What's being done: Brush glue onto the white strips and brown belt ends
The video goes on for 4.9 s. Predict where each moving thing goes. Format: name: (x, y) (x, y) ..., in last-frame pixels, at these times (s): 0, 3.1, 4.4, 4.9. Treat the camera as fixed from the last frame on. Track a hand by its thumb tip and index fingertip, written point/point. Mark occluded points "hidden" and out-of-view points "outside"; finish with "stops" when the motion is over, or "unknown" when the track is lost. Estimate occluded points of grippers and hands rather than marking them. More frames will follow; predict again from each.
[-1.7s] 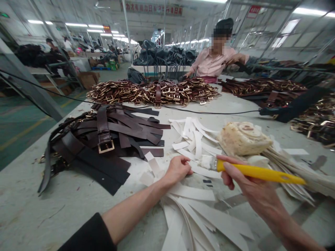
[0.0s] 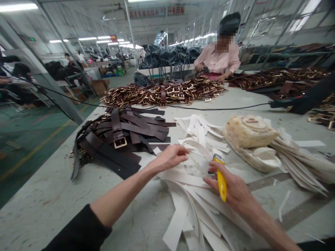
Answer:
yellow-handled glue brush: (221, 178) (246, 190) (235, 161) (275, 169)
left hand: (187, 157)/(190, 155) (184, 133)/(187, 134) (196, 168)/(198, 157) (195, 168)/(200, 160)
right hand: (207, 180)/(209, 169) (233, 196)/(228, 188) (217, 156)/(215, 159) (267, 168)/(268, 172)

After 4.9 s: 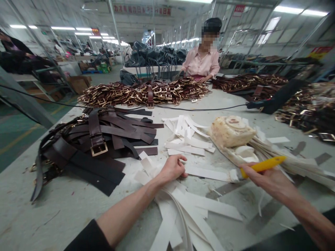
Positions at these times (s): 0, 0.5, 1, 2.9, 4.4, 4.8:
yellow-handled glue brush: (255, 168) (254, 213) (235, 204) hidden (244, 178) (223, 170)
white strip: (208, 174) (188, 151) (188, 151) hidden hidden hidden
white strip: hidden hidden (202, 190) (193, 132) hidden hidden
left hand: (183, 172)/(188, 163) (179, 144)/(179, 134) (187, 186)/(192, 186) (174, 139)/(175, 133) (185, 179)/(191, 173) (185, 180)/(188, 167)
right hand: (248, 168)/(249, 171) (223, 219)/(217, 201) (222, 202)/(213, 194) unknown

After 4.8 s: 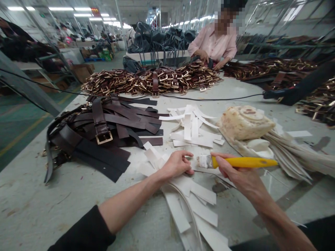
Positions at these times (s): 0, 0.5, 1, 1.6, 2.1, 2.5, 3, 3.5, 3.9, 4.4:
yellow-handled glue brush: (233, 162) (285, 173) (296, 189) (274, 188) (248, 173) (269, 169) (310, 164) (281, 198) (215, 183) (278, 180)
white strip: (207, 169) (218, 167) hidden hidden hidden hidden hidden hidden hidden hidden
white strip: (226, 180) (226, 180) (226, 180) (231, 178) (220, 173) (221, 167) (225, 166) (196, 115) hidden hidden
white strip: hidden hidden hidden hidden hidden hidden hidden hidden (190, 179) (217, 171)
left hand: (190, 170)/(194, 158) (191, 167)/(195, 160) (192, 142)/(190, 117) (204, 167)/(208, 143) (203, 165)/(198, 143) (199, 165)/(201, 145) (197, 164)/(202, 146) (183, 121)/(185, 113) (168, 172)/(174, 164) (190, 170)/(196, 169)
right hand: (215, 158)/(209, 158) (270, 170)/(264, 170) (273, 183)/(261, 174) (257, 180)/(251, 171) (234, 167)/(229, 166) (249, 167)/(246, 166) (289, 164)/(285, 165) (236, 188)/(227, 175) (206, 189)/(202, 181) (261, 171)/(246, 161)

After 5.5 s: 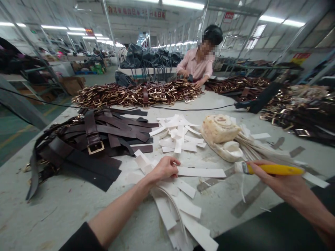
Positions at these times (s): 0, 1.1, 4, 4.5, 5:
yellow-handled glue brush: hidden (215, 133) hidden hidden (226, 172)
white strip: hidden (204, 176) (165, 127) stops

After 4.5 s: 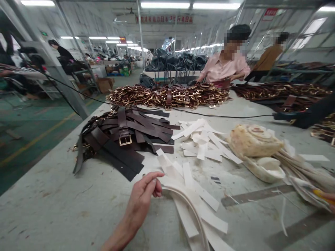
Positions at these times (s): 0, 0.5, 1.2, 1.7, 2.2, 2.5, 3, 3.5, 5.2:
yellow-handled glue brush: hidden (269, 189) (249, 195) (252, 186) (290, 184) (242, 172) (283, 178) (272, 197) (246, 175)
white strip: hidden (199, 184) (223, 177) (227, 176) (230, 180) (224, 180) (231, 180) (206, 145) hidden
left hand: (159, 178)/(166, 174) (186, 168)/(187, 170) (210, 167)/(213, 173) (214, 170)/(212, 169) (206, 177)/(209, 172) (205, 178)/(206, 169) (205, 178)/(209, 171) (198, 148)/(198, 137) (206, 180)/(207, 184)

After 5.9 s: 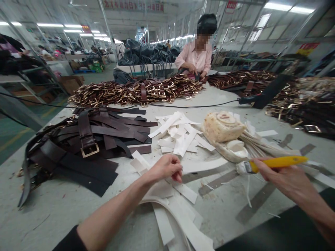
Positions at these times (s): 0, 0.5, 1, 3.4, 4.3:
yellow-handled glue brush: (271, 164) (198, 189) (256, 179) (264, 183) hidden
white strip: hidden (174, 183) (189, 182) hidden hidden
left hand: (181, 166)/(181, 169) (160, 167)/(163, 159) (166, 167)/(167, 166) (183, 172)/(187, 166) (183, 171)/(188, 167)
right hand: (255, 161)/(256, 167) (190, 191)/(187, 184) (239, 176)/(234, 163) (232, 174)/(227, 169) unknown

